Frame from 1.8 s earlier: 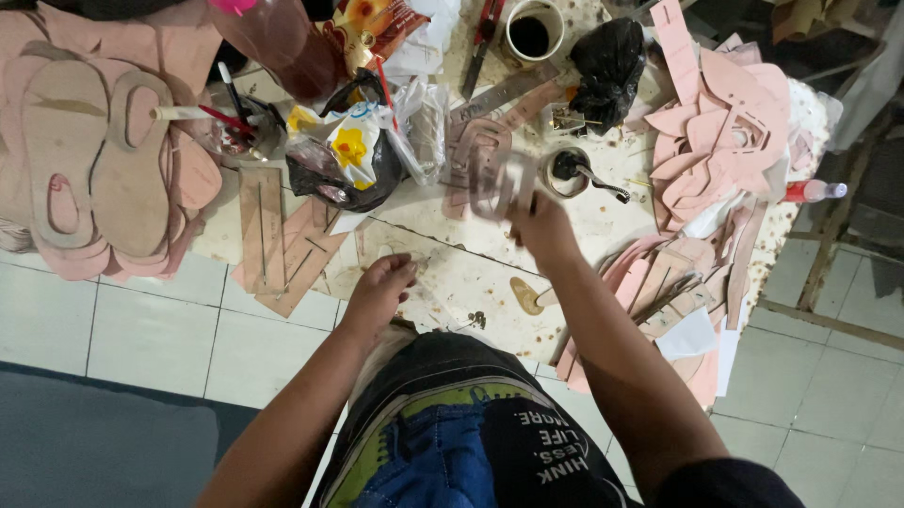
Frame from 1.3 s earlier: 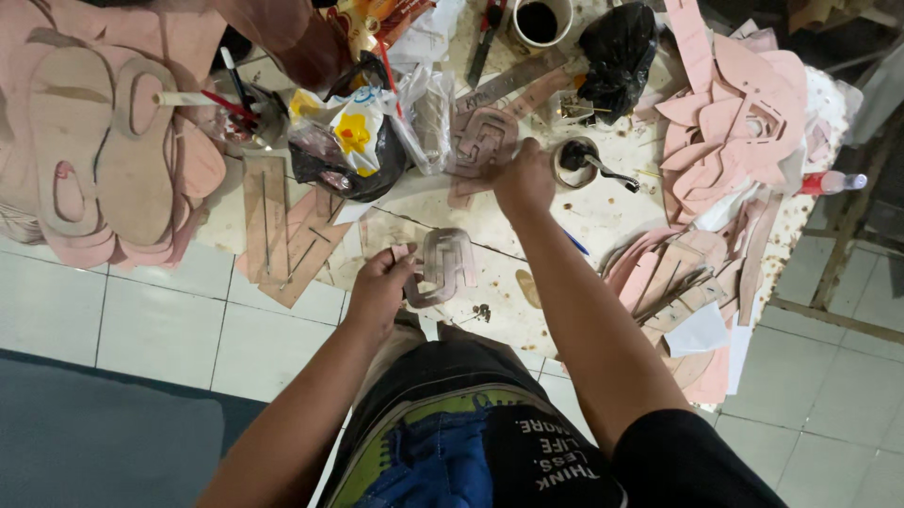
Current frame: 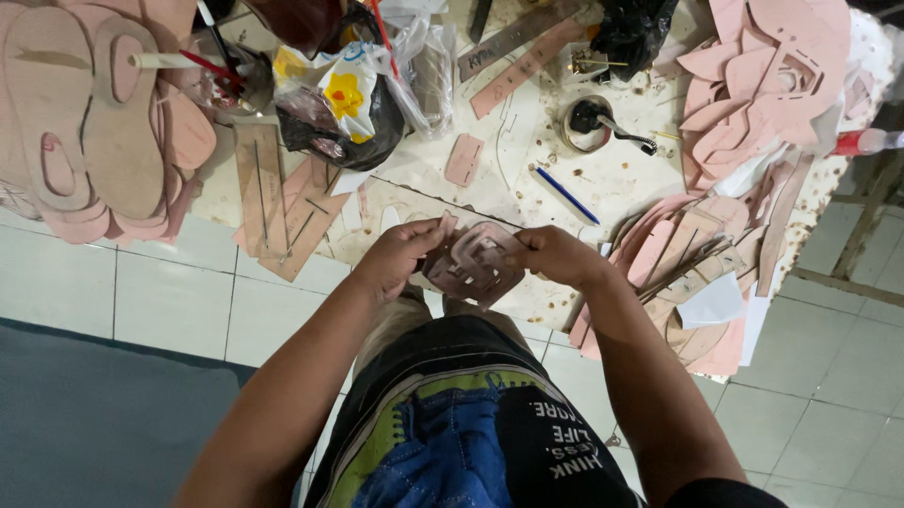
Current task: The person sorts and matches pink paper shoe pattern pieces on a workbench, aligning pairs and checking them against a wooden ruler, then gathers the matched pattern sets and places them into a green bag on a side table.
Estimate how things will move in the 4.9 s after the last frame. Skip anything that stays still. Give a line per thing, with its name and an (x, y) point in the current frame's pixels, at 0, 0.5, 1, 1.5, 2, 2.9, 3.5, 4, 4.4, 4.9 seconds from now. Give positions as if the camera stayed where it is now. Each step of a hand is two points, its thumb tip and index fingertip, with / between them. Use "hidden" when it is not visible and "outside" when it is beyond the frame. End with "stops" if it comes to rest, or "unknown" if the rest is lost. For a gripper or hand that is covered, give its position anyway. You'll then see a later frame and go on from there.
pink cut-out buckle pattern: (473, 262) (440, 251) (455, 244) (439, 271) (419, 276) (421, 240) (466, 265) (460, 257) (469, 227) (480, 275)
pink cut-out buckle pattern stack: (482, 261) (482, 226) (460, 242) (443, 270) (424, 276) (451, 270) (471, 265) (465, 256) (473, 224) (486, 249)
brown ruler-like strip marked KM: (514, 38) (514, 38) (514, 38) (514, 38) (514, 38) (438, 240) (432, 272) (427, 265) (425, 252) hidden
pink strip with tick marks: (525, 68) (525, 68) (525, 68) (528, 50) (529, 61) (537, 148) (537, 148) (532, 156) (447, 264) (458, 280)
left hand: (443, 230)/(456, 227) (417, 220)/(428, 215) (422, 228)/(430, 217) (408, 248)/(417, 233) (392, 252)/(405, 250) (405, 233)/(412, 213) (435, 257)/(440, 234) (425, 254)/(429, 233) (429, 249)/(432, 227) (450, 255)/(458, 227)
right hand: (508, 263)/(514, 264) (522, 213)/(511, 215) (489, 245)/(491, 246) (493, 121)/(487, 74) (498, 112)/(496, 84) (436, 208)/(434, 198) (483, 208)/(501, 190) (528, 165)/(547, 153) (454, 266)/(459, 257) (476, 247)/(484, 214)

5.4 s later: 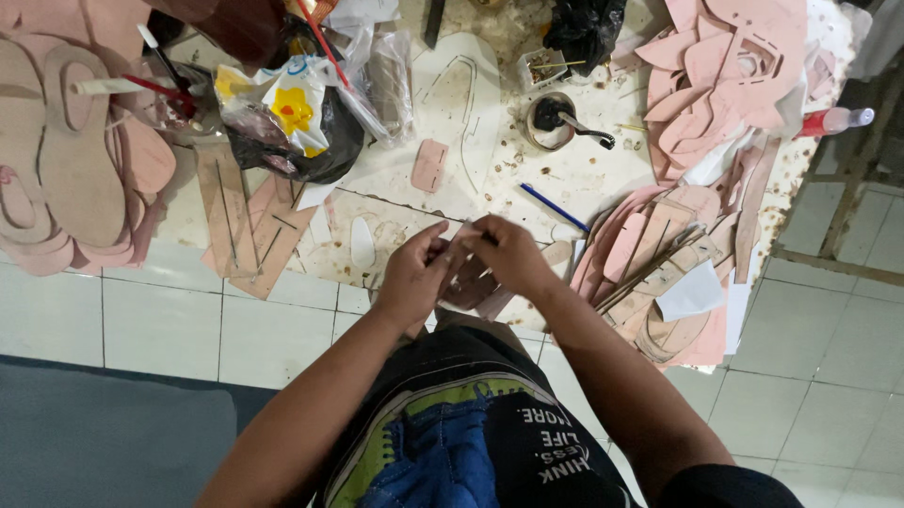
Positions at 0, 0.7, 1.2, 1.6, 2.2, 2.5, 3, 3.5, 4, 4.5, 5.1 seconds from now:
pink cut-out buckle pattern: (469, 278) (508, 255) (535, 240) stops
pink cut-out buckle pattern stack: (472, 278) (509, 255) (535, 240) stops
pink strip with tick marks: (446, 268) (466, 257) (332, 196) stops
clear plastic bag with red straw: (383, 85) (383, 85) (383, 85) (388, 77) (444, 61) (394, 53) (436, 39) (443, 11) stops
black bag with yellow-white wrapper: (288, 117) (288, 117) (301, 114) (335, 114) (317, 119) (287, 110) (286, 135) (281, 137) (319, 99) (390, 43) (371, 22)
left hand: (448, 258)/(448, 226) (365, 275)/(357, 255) (272, 203)/(234, 144) (251, 223)/(229, 168) (281, 213)/(255, 151) (296, 190)/(211, 87) (240, 180)/(250, 153) (273, 190)/(279, 160) (340, 176)/(338, 131) (455, 169)/(450, 121) (314, 236)/(305, 175)
right hand: (472, 241)/(471, 237) (487, 205)/(496, 179) (302, 172)/(315, 106) (396, 119)/(412, 65) (460, 117)/(459, 99) (430, 110)/(449, 66) (494, 85)/(498, 79) (446, 141)/(463, 134) (383, 145)/(392, 118) (439, 126)/(437, 104) (327, 65)/(366, 32)

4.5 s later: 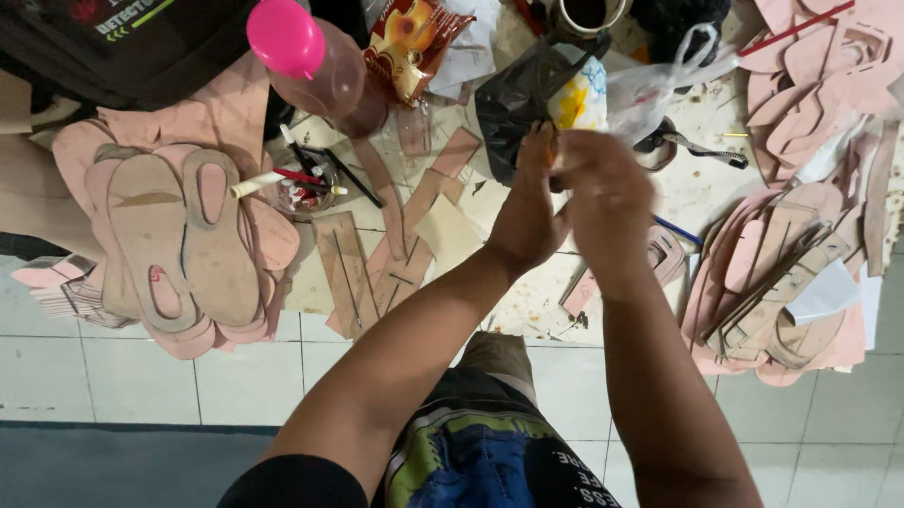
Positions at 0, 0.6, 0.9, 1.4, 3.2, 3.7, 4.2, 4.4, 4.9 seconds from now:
red-orange snack packet: (414, 44) (414, 44) (409, 27) (487, 150) (465, 149) stops
short smudged pink strip: hidden hidden hidden (459, 70) (459, 70) (473, 15) (457, 132) (434, 240) hidden
left hand: (574, 203)/(569, 160) (428, 284)/(414, 228) (428, 287)/(414, 232) (429, 283)/(417, 232) (432, 284)/(419, 234) (432, 287)/(420, 237) (429, 282)/(421, 234) (415, 274)/(416, 225) (411, 282)/(408, 231)
right hand: (575, 170)/(569, 149) (435, 124)/(463, 85) (396, 58)/(429, 57) (509, 179)/(534, 141) outside (447, 64)/(485, 29) (452, 160)/(464, 156) (440, 259)/(452, 247) (396, 206)/(409, 174)

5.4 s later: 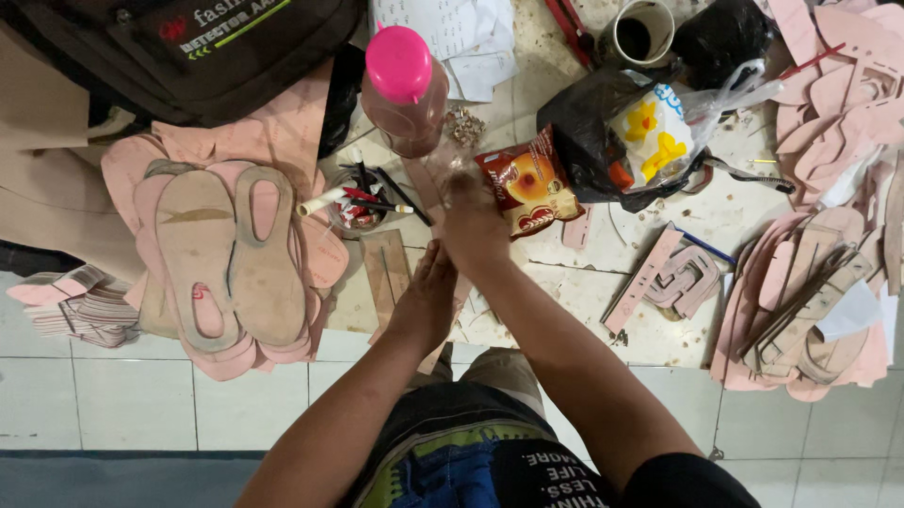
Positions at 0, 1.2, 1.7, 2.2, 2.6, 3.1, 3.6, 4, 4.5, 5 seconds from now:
bottle with pink cap: (404, 92) (408, 83) (525, 45) (573, 41) (551, 78) stops
small clear bag of metal rivets: (465, 127) (465, 127) (465, 127) (465, 127) (465, 127) (465, 127) (458, 151) (459, 152) (466, 105) (464, 101)
small pink slotted tab pattern: (464, 164) (464, 164) (464, 164) (464, 164) (464, 164) (464, 164) (464, 164) (464, 164) (464, 164) (505, 196)
left hand: (446, 298)/(451, 246) (435, 80)/(352, 7) (570, 44)/outside (602, 57)/outside (469, 317)/(475, 290) (446, 336)/(446, 291) stops
right hand: (455, 214)/(464, 177) (434, 178)/(469, 158) (438, 182)/(466, 156) (440, 185)/(467, 166) (434, 199)/(472, 161) (437, 191)/(474, 145) (441, 189)/(434, 175) (477, 144)/(464, 131) (472, 109)/(461, 98) (451, 193)/(448, 177)

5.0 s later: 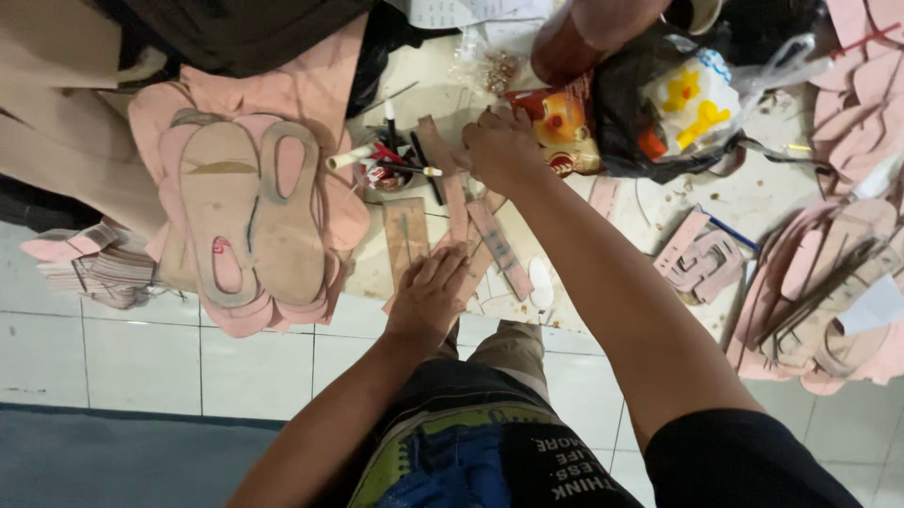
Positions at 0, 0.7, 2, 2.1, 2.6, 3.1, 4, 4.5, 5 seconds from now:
short smudged pink strip: (500, 250) (500, 250) (677, 271) (678, 270) (687, 265) stops
small pink slotted tab pattern: (535, 187) (601, 232) (607, 221) stops
curved pink strap pattern: (449, 181) (449, 181) (447, 175) (447, 173) (378, 183) (460, 199) (844, 213) outside outside
long tan slotted strap pattern: (477, 261) (477, 261) (508, 286) (511, 284) (509, 258) (650, 256) (718, 317) (650, 302) (873, 272)
long straight pink strip: hidden hidden (484, 197) (486, 194) (420, 105) (614, 113) (625, 145) (555, 142) (563, 214)
left hand: (464, 307)/(467, 259) (456, 301)/(469, 255) (469, 248)/(454, 238) (472, 250)/(456, 240) (464, 235)/(453, 233) (538, 238)/(538, 232) (590, 304)/(594, 279) (552, 293)/(558, 282) (574, 292)/(578, 282)
right hand: (475, 164)/(474, 147) (602, 229)/(613, 227) (660, 281)/(668, 279) (662, 277)/(678, 272) (571, 285)/(575, 261) (538, 255)/(544, 229) (761, 281)/(757, 283) (890, 255)/outside (694, 300)/(690, 291)

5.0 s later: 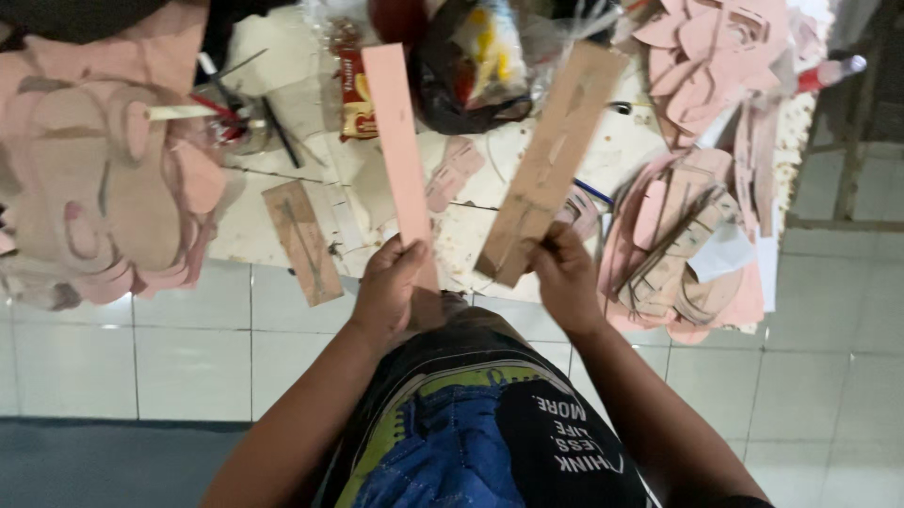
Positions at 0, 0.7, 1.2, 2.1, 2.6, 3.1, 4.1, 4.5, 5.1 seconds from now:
long tan slotted strap pattern: (552, 162) (664, 227) (516, 195) (710, 297) (693, 230) (571, 240) (534, 252) (530, 234) (680, 214)
long straight pink strip: (403, 169) (494, 208) (447, 178) (762, 243) (664, 179) (636, 192) (634, 123) stops
short tan slotted strap pattern: (302, 243) (302, 243) (302, 243) (362, 239) (503, 218) (578, 195) (662, 237) (645, 241) (666, 236)
left hand: (419, 246)/(429, 238) (453, 265)/(458, 255) (446, 275)/(446, 257) (394, 283)/(386, 278) (492, 264)/(503, 249) (545, 258)/(551, 253) (509, 254)/(529, 285) (521, 242)/(547, 261) (422, 234)/(415, 215)
right hand: (525, 245)/(523, 237) (628, 285)/(626, 273) (491, 281)/(486, 261) (681, 298)/(700, 297) (639, 258)/(651, 254) (550, 286)/(554, 277) (639, 249)/(679, 248) (627, 265)/(630, 252) (648, 246)/(669, 239)

